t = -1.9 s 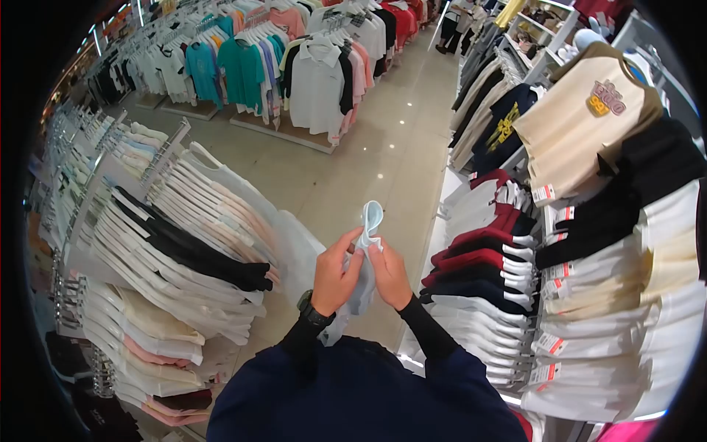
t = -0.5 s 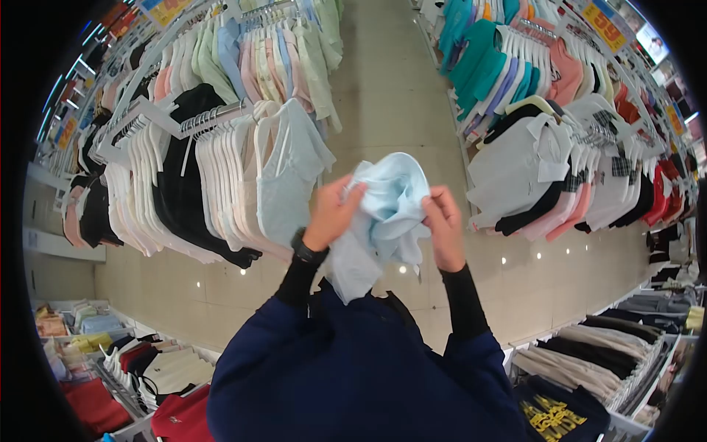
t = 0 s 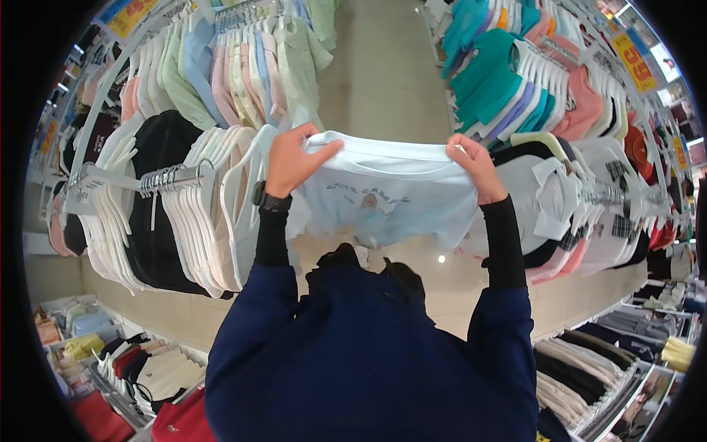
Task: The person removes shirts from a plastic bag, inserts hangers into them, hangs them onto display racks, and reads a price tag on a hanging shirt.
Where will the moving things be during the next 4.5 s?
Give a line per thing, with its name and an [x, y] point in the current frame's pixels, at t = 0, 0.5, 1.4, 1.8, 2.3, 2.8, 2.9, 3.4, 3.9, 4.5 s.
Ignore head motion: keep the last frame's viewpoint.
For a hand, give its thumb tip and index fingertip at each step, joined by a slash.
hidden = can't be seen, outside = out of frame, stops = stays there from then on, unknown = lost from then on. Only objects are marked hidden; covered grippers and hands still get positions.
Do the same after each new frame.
light blue T-shirt with bear print: [381, 193] [393, 98] [413, 27] [401, 17] outside outside outside outside outside outside
translucent plastic bag: [294, 215] [319, 128] [382, 47] [350, 8] outside outside outside outside outside outside
left hand: [333, 145]/[320, 146] [335, 71]/[336, 74] [379, 27]/[376, 25] [377, 4]/[373, 2] outside outside outside outside outside outside
right hand: [446, 150]/[449, 153] [435, 71]/[438, 71] [431, 14]/[428, 16] [417, 15]/[417, 18] outside outside outside outside outside outside

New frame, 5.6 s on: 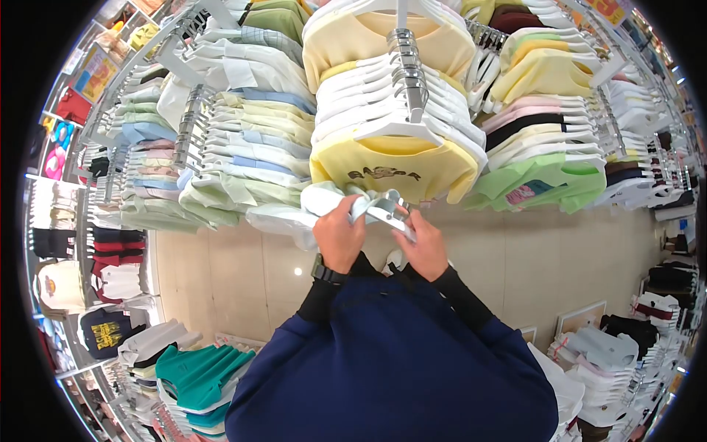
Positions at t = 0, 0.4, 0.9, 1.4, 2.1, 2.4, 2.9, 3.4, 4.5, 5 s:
light blue T-shirt with bear print: [345, 206] [365, 215] [392, 229] [369, 236] [372, 227] [381, 219] [397, 199] [416, 200] [402, 199] [372, 214]
translucent plastic bag: [282, 223] [303, 223] [290, 232] [338, 270] [325, 266] [334, 259] [281, 237] [352, 236] [327, 228] [295, 242]
white plastic hanger: [387, 215] [398, 214] [400, 219] [374, 215] [353, 211] [351, 207] [385, 197] [398, 171] [403, 160] [405, 166]
left hand: [361, 209]/[358, 196] [369, 216]/[362, 195] [388, 231]/[382, 213] [364, 231]/[356, 209] [340, 227]/[331, 211] [337, 221]/[330, 208] [364, 212]/[357, 198] [385, 185]/[377, 169] [382, 177]/[373, 163] [323, 192]/[312, 177]
right hand: [397, 231]/[401, 212] [394, 224]/[404, 210] [410, 234]/[417, 218] [449, 210]/[438, 204] [442, 192]/[446, 189] [459, 186]/[461, 180] [449, 195]/[436, 186] [456, 192]/[449, 176] [420, 184]/[435, 173] [430, 186]/[444, 176]

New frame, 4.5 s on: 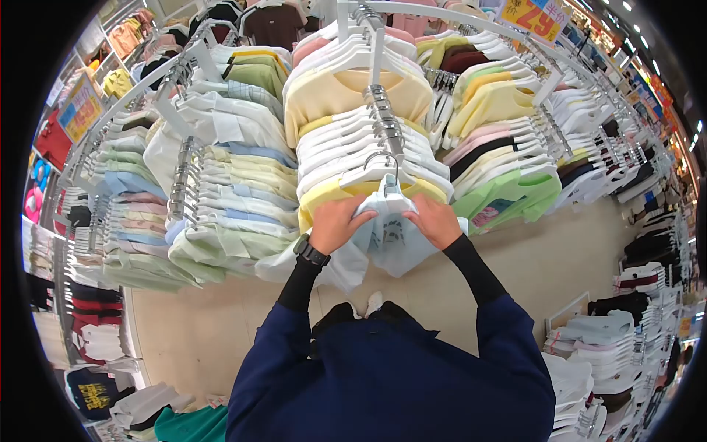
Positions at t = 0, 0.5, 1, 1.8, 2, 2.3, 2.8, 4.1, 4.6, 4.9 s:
light blue T-shirt with bear print: [392, 232] [369, 249] [381, 246] [398, 229] [399, 224] [403, 222] [423, 217] [423, 217] hidden hidden
translucent plastic bag: [331, 265] [301, 283] [273, 267] [348, 265] [363, 263] [369, 263] [411, 254] [501, 332] [514, 353] [541, 340]
white plastic hanger: [389, 199] [389, 205] [383, 202] [394, 196] [395, 192] [392, 192] [404, 186] hidden hidden hidden
left hand: [375, 215]/[364, 205] [324, 234]/[311, 223] [346, 224]/[331, 218] [359, 215]/[348, 203] [352, 221]/[344, 204] [353, 215]/[351, 200] [381, 246]/[375, 227] [520, 308]/[520, 312] [541, 329]/[538, 332] [569, 331]/[567, 335]
right hand: [405, 217]/[416, 206] [415, 217]/[424, 207] [407, 213]/[416, 203] [436, 215]/[440, 202] [442, 214]/[445, 203] [444, 216]/[448, 205] [460, 234]/[468, 223] [505, 343]/[506, 343] [527, 396]/[532, 402] [544, 404]/[550, 414]

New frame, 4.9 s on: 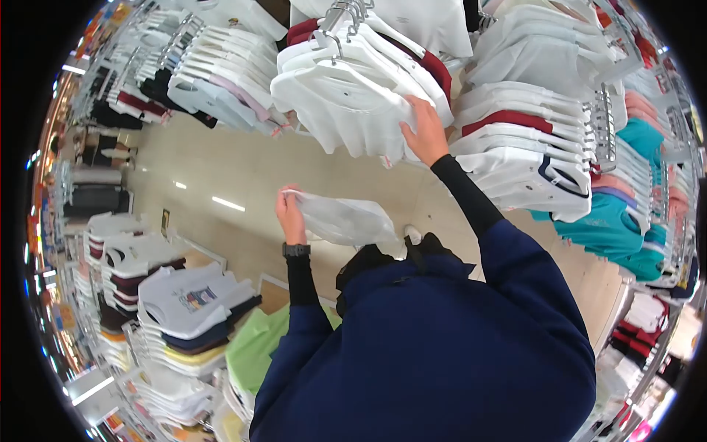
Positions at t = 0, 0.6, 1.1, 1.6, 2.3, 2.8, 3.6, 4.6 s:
translucent plastic bag: [345, 219] [274, 162] [284, 167] [280, 187] [255, 186] [252, 169] [170, 138] [170, 133]
gray-blue T-shirt with small dark logo: [210, 103] [210, 103] [210, 103] [210, 103] [210, 103] [210, 103] [203, 108] [212, 132]
white T-shirt with small dark logo: [345, 110] [346, 120] [350, 126] [344, 135] [330, 109] stops
left hand: [291, 195]/[297, 189] [265, 100]/[259, 82] [285, 112]/[282, 102] [272, 132]/[272, 127] [238, 171]/[238, 161] [226, 148]/[227, 142] [163, 100]/[159, 89] [175, 86]/[173, 78]
right hand: [404, 125]/[410, 101] [396, 149]/[401, 131] [385, 160]/[398, 149] [396, 173]/[401, 172] [352, 171]/[354, 165] [245, 109]/[240, 104] [193, 104]/[187, 87] [183, 134]/[191, 126]

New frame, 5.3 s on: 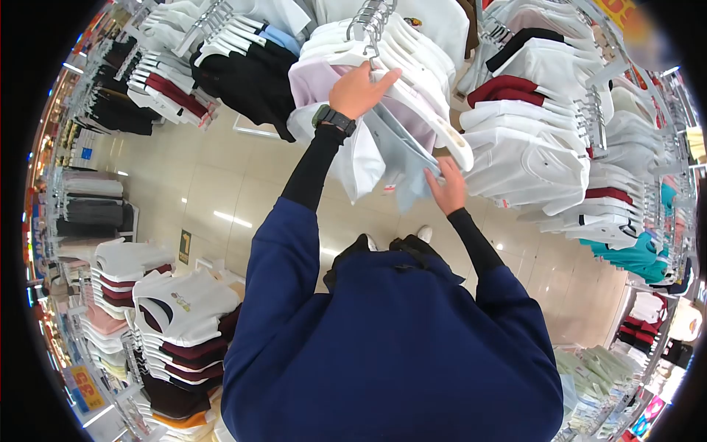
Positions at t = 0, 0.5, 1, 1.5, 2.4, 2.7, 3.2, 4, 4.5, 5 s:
translucent plastic bag: [356, 164] [359, 163] [352, 153] [363, 142] [354, 217] [332, 195] [314, 228] [294, 164] [330, 234] [331, 219]
gray-blue T-shirt with small dark logo: [402, 160] [391, 165] [405, 186] [436, 201] [405, 227] [403, 214] [352, 196] [338, 173] [381, 210] [379, 203]
white plastic hanger: [381, 75] [381, 77] [360, 84] [367, 71] [364, 70] [360, 69] [369, 62] [384, 179] [398, 182] [404, 192]
left hand: [397, 75]/[374, 71] [402, 71]/[371, 71] [374, 70]/[353, 70] [366, 65]/[357, 58] [381, 196]/[379, 190] [386, 204]/[385, 200] [339, 175]/[333, 169] [360, 173]/[352, 167] [362, 192]/[368, 176] [371, 197]/[377, 179]
right hand: [425, 171]/[433, 164] [397, 158]/[400, 151] [409, 170]/[412, 160] [449, 183]/[459, 180] [446, 234]/[432, 233] [411, 122]/[407, 106] [401, 95]/[407, 82] [398, 197]/[400, 182] [405, 194]/[405, 179] [399, 193]/[412, 185]

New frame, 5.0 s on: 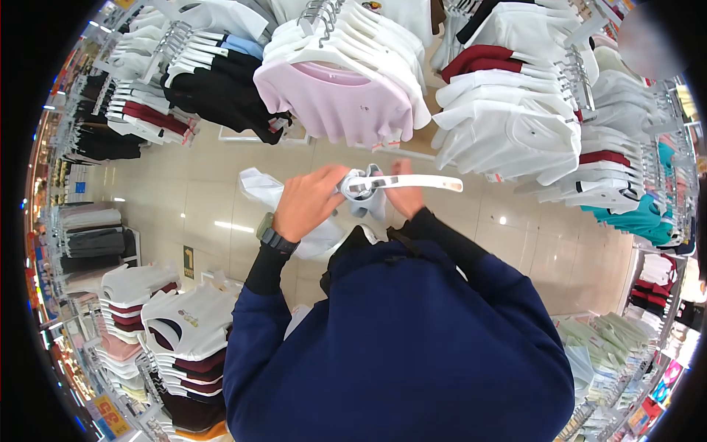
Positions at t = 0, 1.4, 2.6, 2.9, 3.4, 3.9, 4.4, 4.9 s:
translucent plastic bag: [304, 221] [299, 185] [249, 161] [267, 170] [308, 185] [531, 259] [554, 272] [602, 274]
gray-blue T-shirt with small dark logo: [365, 193] [367, 145] [340, 119] [336, 116] [324, 111] [324, 111] hidden hidden
white plastic hanger: [373, 183] [324, 102] [326, 68] [328, 66] [312, 62] hidden hidden hidden
left hand: [341, 193]/[345, 174] [306, 121]/[305, 110] [262, 108]/[259, 93] [260, 118]/[256, 110] [322, 158]/[318, 151] [530, 244]/[531, 246] [576, 262]/[577, 265] [621, 277]/[620, 282]
right hand: [377, 183]/[390, 172] [382, 125]/[371, 101] [390, 115]/[397, 97] [402, 133]/[411, 125] [464, 197]/[464, 195] [519, 271]/[518, 268] [557, 277]/[555, 275] [587, 291]/[590, 292]

